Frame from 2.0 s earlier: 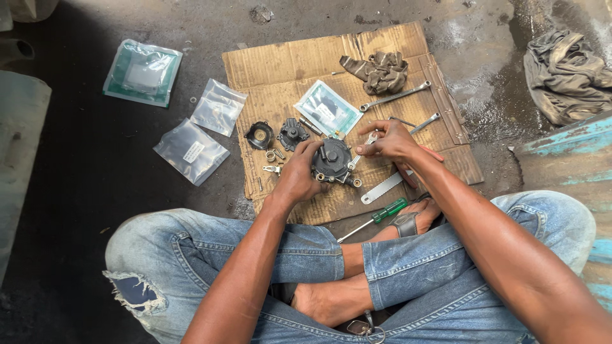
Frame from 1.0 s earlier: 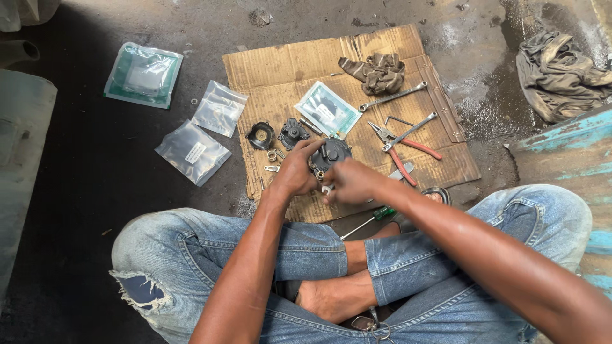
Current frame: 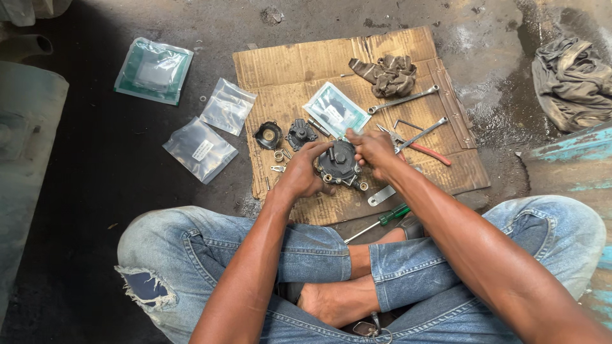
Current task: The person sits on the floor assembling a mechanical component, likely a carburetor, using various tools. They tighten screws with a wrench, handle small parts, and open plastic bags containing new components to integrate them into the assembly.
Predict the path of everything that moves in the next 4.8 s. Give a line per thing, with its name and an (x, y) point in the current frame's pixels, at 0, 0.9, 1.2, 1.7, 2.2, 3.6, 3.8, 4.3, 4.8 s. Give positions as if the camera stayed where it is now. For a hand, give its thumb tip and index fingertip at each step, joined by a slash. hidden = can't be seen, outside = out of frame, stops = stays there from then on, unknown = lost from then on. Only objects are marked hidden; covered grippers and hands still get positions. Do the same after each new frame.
small open-end wrench: (358, 162) (368, 161) (365, 190) (347, 186) (367, 161) (367, 160) (364, 166) (354, 190) (369, 161)
right hand: (338, 128)/(347, 140) (355, 166)/(376, 161) (355, 177)/(374, 199) (344, 180)/(341, 186) (365, 159)/(369, 154) (359, 165)/(366, 152) (358, 168)/(371, 166) (350, 177)/(347, 188) (372, 158)/(372, 157)

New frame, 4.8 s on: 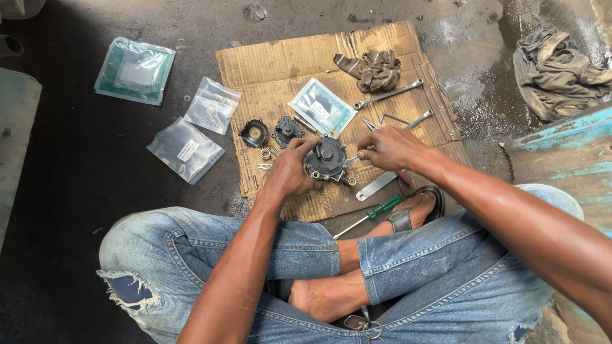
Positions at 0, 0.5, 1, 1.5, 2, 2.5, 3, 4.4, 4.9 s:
small open-end wrench: (358, 157) (351, 157) (345, 163) (346, 164) (351, 168) (352, 170) (349, 171) (344, 176) (348, 181)
left hand: (320, 190)/(316, 141) (320, 190)/(318, 143) (319, 191)/(318, 143) (323, 189)/(322, 143) (333, 188)/(319, 146) stops
right hand: (360, 154)/(360, 153) (349, 155)/(348, 149) (342, 162)/(340, 152) (342, 166)/(347, 150) (345, 169)/(361, 154) (349, 189)/(369, 174) (349, 186)/(363, 179) (334, 204)/(334, 184) (347, 191)/(350, 173)

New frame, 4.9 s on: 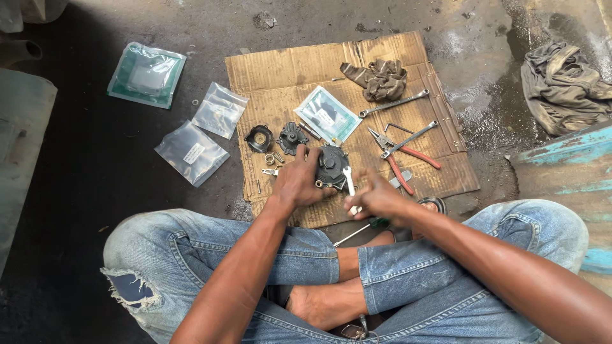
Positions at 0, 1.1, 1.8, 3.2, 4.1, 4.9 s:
small open-end wrench: (351, 188) (358, 175) (356, 176) (348, 179) (350, 172) (353, 175)
right hand: (349, 198)/(353, 180) (360, 176)/(368, 170) (343, 194)/(375, 183) (349, 192)/(359, 175) (350, 172)/(352, 163) (353, 204)/(360, 158)

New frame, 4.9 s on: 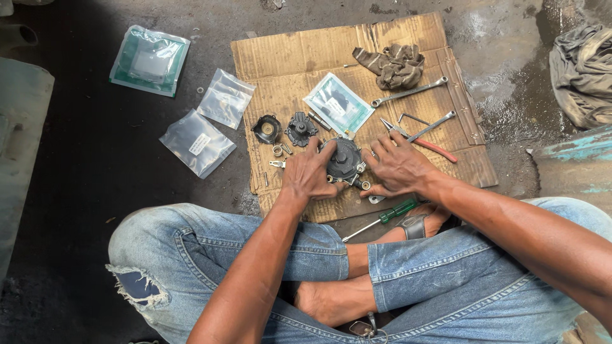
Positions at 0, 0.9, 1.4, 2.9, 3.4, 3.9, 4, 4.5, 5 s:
small open-end wrench: (362, 166) (364, 168) (365, 169) (363, 172) (369, 172) (380, 157) (378, 160) (369, 177) (369, 177)
long ring spanner: (409, 93) (409, 93) (409, 93) (409, 93) (409, 93) (409, 93) (409, 93) (409, 95) (394, 111)
left hand: (342, 187)/(332, 144) (338, 188)/(331, 143) (338, 189)/(329, 143) (343, 188)/(327, 147) (337, 189)/(327, 143) (313, 177)/(326, 142) (313, 175)/(321, 148) (321, 169)/(321, 146) (313, 128)/(314, 124)
right hand: (362, 196)/(370, 149) (362, 195)/(380, 162) (359, 191)/(375, 157) (361, 186)/(375, 184) (371, 177)/(374, 179) (377, 166)/(380, 163) (380, 167)/(384, 161) (376, 107)/(375, 94) (375, 96)/(373, 90)

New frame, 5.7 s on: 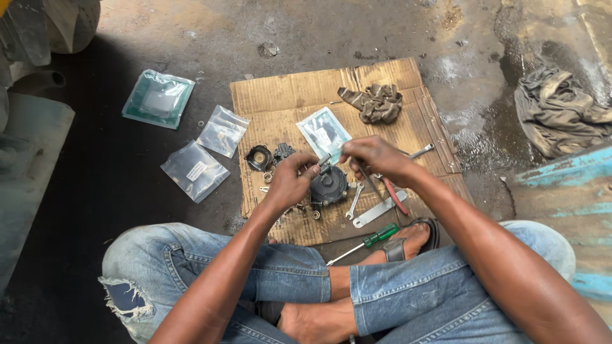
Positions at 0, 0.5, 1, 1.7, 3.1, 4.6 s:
long ring spanner: (368, 181) (369, 200) (397, 152) (386, 184) (385, 177) (386, 175)
metal screwdriver bit: (323, 161) (326, 168) (337, 160) (333, 164) (336, 165) (345, 190)
left hand: (317, 168)/(316, 161) (319, 179)/(324, 179) (322, 185)/(309, 168) (326, 171)/(317, 169) (348, 190)/(330, 183) (340, 176)/(329, 175)
right hand: (343, 145)/(342, 161) (330, 167)/(331, 180) (338, 149)/(341, 146) (340, 158)/(345, 153) (343, 156)/(347, 157) (353, 202)/(346, 190)

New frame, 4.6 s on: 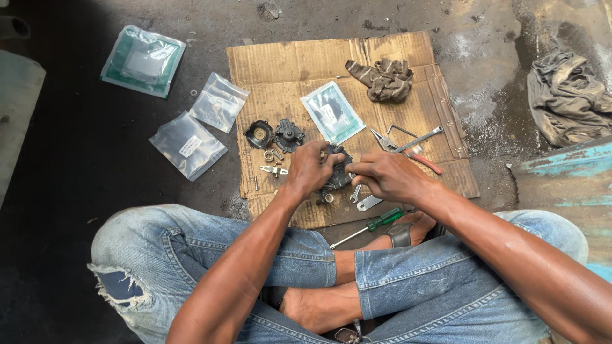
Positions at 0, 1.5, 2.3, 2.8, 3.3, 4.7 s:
long ring spanner: (392, 158) (409, 144) (410, 162) (406, 179) (410, 154) (404, 155)
metal screwdriver bit: (348, 172) (353, 165) (354, 169) (354, 168) (362, 156) (355, 175)
left hand: (341, 157)/(329, 155) (332, 160)/(320, 154) (341, 163)/(322, 159) (343, 160)/(322, 161) (336, 155)/(322, 153) (340, 169)/(326, 159)
right hand: (355, 184)/(348, 172) (363, 162)/(358, 154) (369, 168)/(355, 159) (362, 161)/(360, 160) (369, 150)/(366, 146) (362, 174)/(357, 168)

